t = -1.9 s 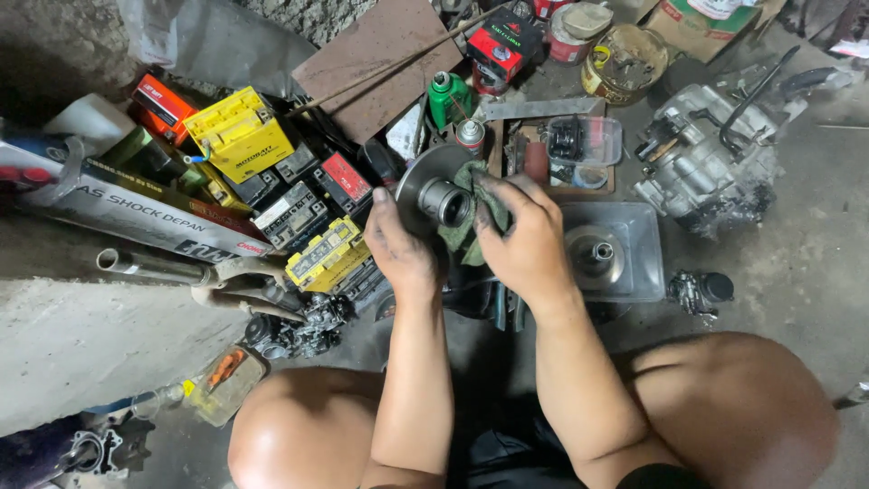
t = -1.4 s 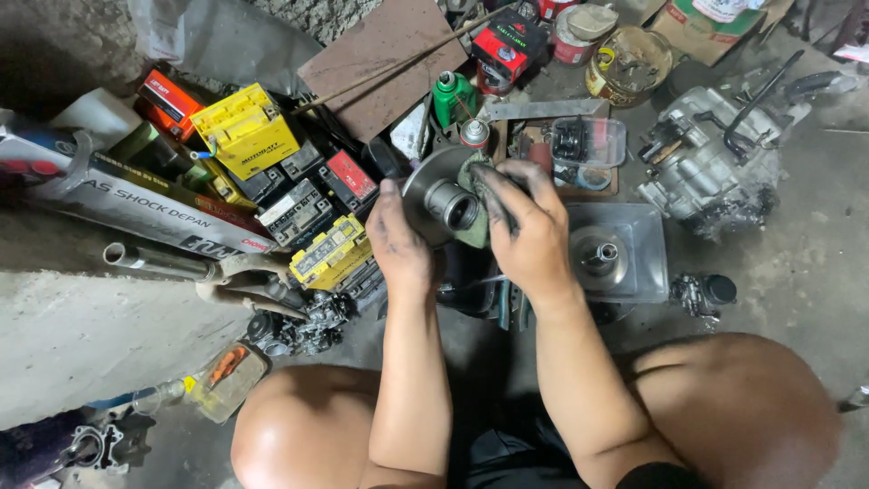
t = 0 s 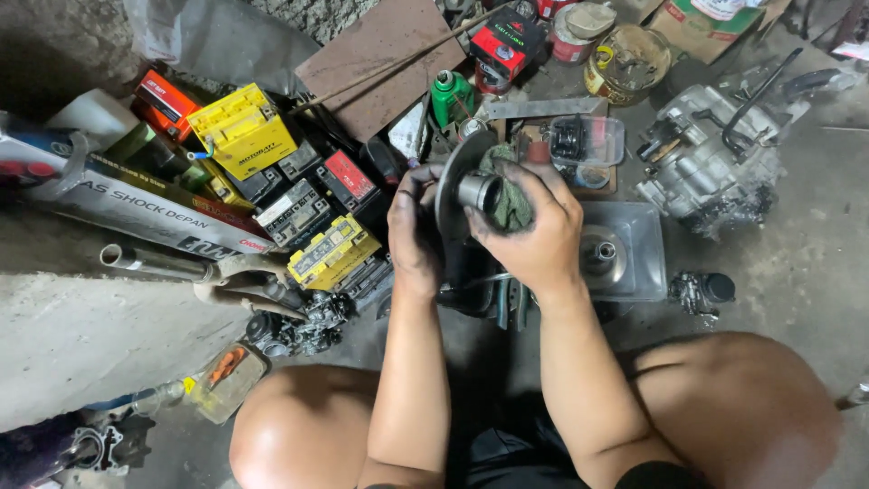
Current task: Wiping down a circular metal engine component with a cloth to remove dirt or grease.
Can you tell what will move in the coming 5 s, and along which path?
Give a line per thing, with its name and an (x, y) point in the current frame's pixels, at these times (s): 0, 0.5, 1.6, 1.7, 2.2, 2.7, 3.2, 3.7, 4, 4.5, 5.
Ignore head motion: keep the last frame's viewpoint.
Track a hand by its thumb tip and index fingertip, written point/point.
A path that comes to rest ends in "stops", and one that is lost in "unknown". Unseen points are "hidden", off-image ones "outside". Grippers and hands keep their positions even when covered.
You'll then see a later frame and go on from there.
round metal pulley disc with hub: (467, 187) (453, 202) (457, 211) (455, 205) (423, 199) (446, 199) (490, 193) (471, 220) (455, 206) (470, 196) (471, 219)
green cloth rag: (508, 198) (491, 200) (485, 185) (487, 187) (465, 238) (492, 188) (526, 196) (512, 222) (508, 228) (493, 264) (495, 221)
left hand: (408, 188)/(453, 164) (411, 181)/(440, 178) (420, 185)/(442, 203) (422, 179)/(448, 193) (363, 202)/(402, 199) (410, 185)/(437, 180) (487, 208)/(475, 169) (515, 274)/(473, 164) (466, 228)/(427, 141) (468, 266)/(459, 147) (507, 267)/(482, 166)
right hand: (475, 207)/(501, 165) (452, 243)/(478, 171) (498, 201)/(473, 175) (498, 207)/(481, 170) (468, 242)/(463, 209) (500, 202)/(487, 165) (501, 227)/(509, 168) (491, 242)/(493, 191) (491, 234)/(493, 199) (477, 253)/(483, 228) (490, 201)/(518, 180)

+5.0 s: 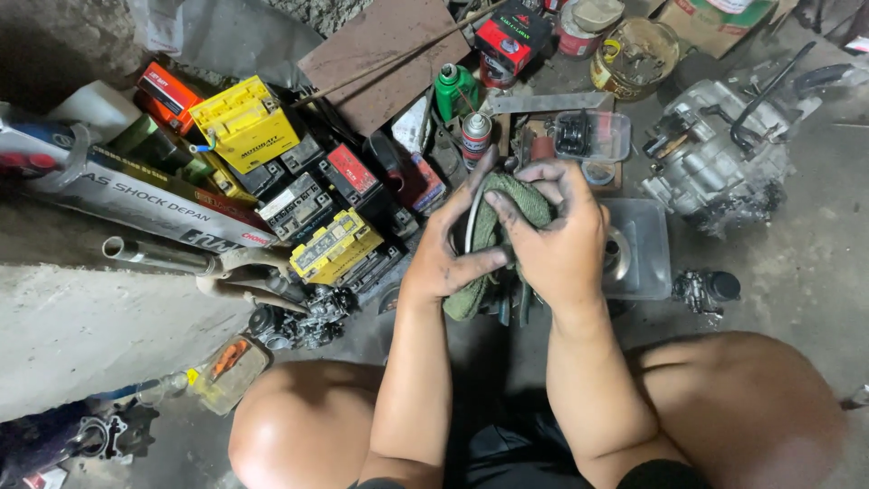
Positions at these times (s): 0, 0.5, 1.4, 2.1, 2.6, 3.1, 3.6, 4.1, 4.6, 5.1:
round metal pulley disc with hub: (475, 215) (449, 205) (451, 203) (471, 218) (480, 223) (463, 219) (486, 211) (470, 223) (468, 225) (494, 223)
green cloth rag: (500, 217) (493, 199) (550, 191) (507, 211) (522, 195) (487, 189) (521, 216) (510, 226) (509, 227) (531, 220)
left hand: (511, 264)/(487, 161) (481, 233)/(449, 146) (444, 244)/(425, 138) (465, 238)/(482, 155) (457, 245)/(494, 167) (475, 256)/(471, 162) (512, 288)/(476, 156) (493, 269)/(464, 154) (499, 296)/(472, 162) (516, 325)/(497, 157)
right hand: (495, 197)/(524, 175) (545, 196)/(552, 179) (594, 170)/(615, 163) (494, 208)/(504, 182) (514, 196)/(526, 178) (499, 203)/(480, 185) (499, 243)/(501, 184) (488, 253)/(484, 197) (488, 251)/(480, 200) (504, 248)/(512, 187)

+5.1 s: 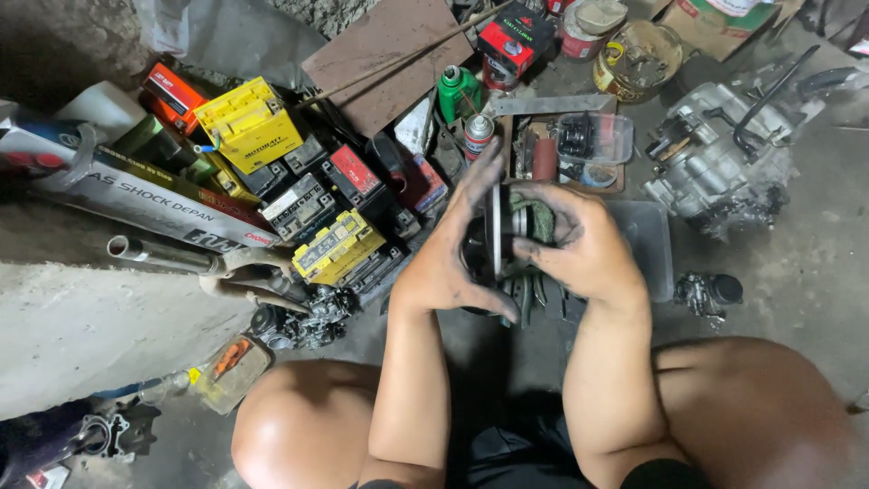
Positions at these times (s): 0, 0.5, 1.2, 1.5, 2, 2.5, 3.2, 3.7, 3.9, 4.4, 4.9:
round metal pulley disc with hub: (498, 225) (490, 227) (487, 222) (505, 227) (479, 215) (496, 221) (503, 218) (493, 228) (479, 221) (466, 213) (481, 233)
green cloth rag: (535, 223) (529, 222) (522, 220) (531, 238) (516, 225) (535, 217) (535, 184) (525, 219) (515, 219) (527, 211) (498, 195)
left hand: (520, 328)/(502, 160) (520, 302)/(493, 175) (511, 295)/(481, 158) (531, 285)/(509, 175) (513, 287)/(489, 151) (529, 290)/(495, 162) (525, 276)/(512, 164) (532, 296)/(496, 157) (517, 292)/(470, 162) (500, 297)/(436, 155) (489, 313)/(484, 165)
right hand: (507, 250)/(516, 190) (498, 259)/(508, 187) (494, 245)/(500, 196) (496, 253)/(511, 182) (491, 253)/(491, 212) (504, 246)/(520, 185) (531, 211)/(535, 174) (535, 216)/(529, 186) (532, 216)/(526, 180) (537, 220)/(548, 179) (521, 207)/(505, 190)

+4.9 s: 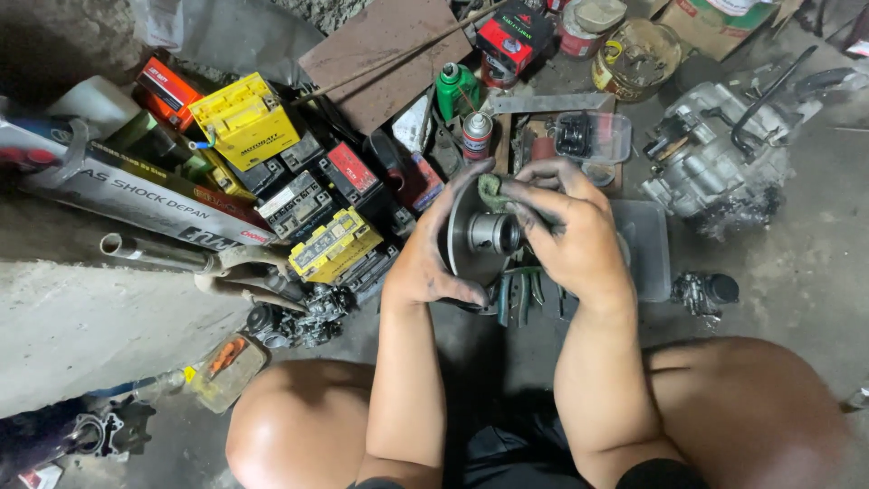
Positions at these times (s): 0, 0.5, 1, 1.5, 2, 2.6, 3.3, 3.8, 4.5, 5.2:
round metal pulley disc with hub: (479, 231) (460, 217) (451, 199) (472, 198) (497, 218) (509, 211) (522, 166) (509, 193) (466, 196) (477, 196)
green cloth rag: (497, 193) (533, 244) (501, 251) (498, 237) (532, 217) (547, 246) (538, 228) (533, 259) (527, 247) (492, 199)
left hand: (487, 312)/(483, 162) (464, 295)/(447, 143) (475, 271)/(419, 131) (506, 270)/(453, 140) (544, 280)/(502, 149) (535, 270)/(500, 139) (446, 178)/(455, 154) (492, 201)/(489, 168) (479, 193)/(482, 172) (473, 200)/(483, 189)
right hand: (520, 204)/(504, 188) (536, 226)/(541, 197) (513, 245)/(495, 221) (511, 238)/(490, 224) (522, 218)/(522, 196) (550, 196)/(545, 190) (573, 170)/(580, 153) (575, 189)/(568, 179) (537, 200)/(535, 183) (493, 241)/(492, 219)

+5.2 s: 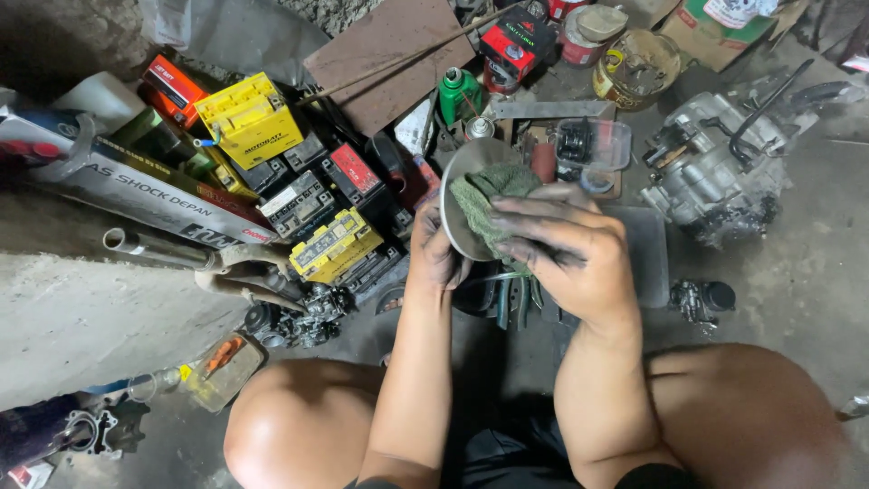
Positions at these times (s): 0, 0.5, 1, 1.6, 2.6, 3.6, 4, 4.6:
round metal pulley disc with hub: (478, 198) (482, 221) (491, 183) (503, 214) (508, 214) (518, 211) (503, 209) (479, 192)
green cloth rag: (494, 201) (507, 223) (483, 208) (526, 224) (527, 236) (518, 276) (526, 212) (457, 204)
left hand: (475, 202)/(484, 192) (488, 213)/(492, 196) (480, 206)/(485, 197) (493, 230)/(485, 189) (494, 234)/(489, 187) (507, 229)/(502, 189) (494, 212)/(493, 187) (483, 207)/(481, 198)
right hand: (494, 242)/(493, 220) (496, 216)/(492, 190) (483, 233)/(478, 224) (538, 184)/(534, 169) (541, 188)/(533, 174) (520, 208)/(515, 189) (477, 264)/(512, 164) (496, 247)/(455, 228)

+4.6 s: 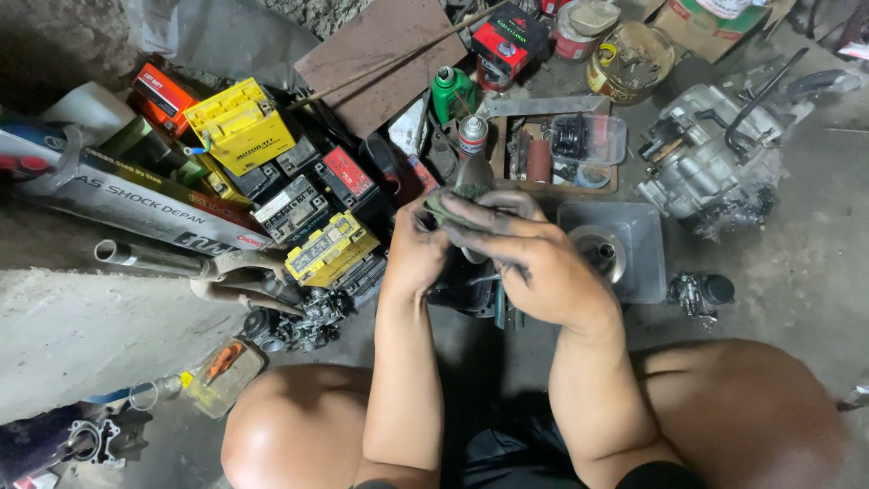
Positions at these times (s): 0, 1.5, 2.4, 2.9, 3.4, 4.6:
round metal pulley disc with hub: (471, 193) (485, 203) (496, 210) (503, 210) (498, 205) (477, 210)
green cloth rag: (448, 206) (503, 242) (508, 285) (512, 285) (525, 225) (511, 225)
left hand: (476, 208)/(474, 199) (489, 221)/(476, 186) (496, 230)/(488, 201) (507, 233)/(507, 214) (503, 217)/(484, 189) (484, 226)/(464, 179)
right hand: (489, 249)/(446, 232) (519, 212)/(503, 175) (494, 211)/(483, 199) (532, 224)/(510, 196) (489, 275)/(504, 175) (520, 203)/(506, 167)

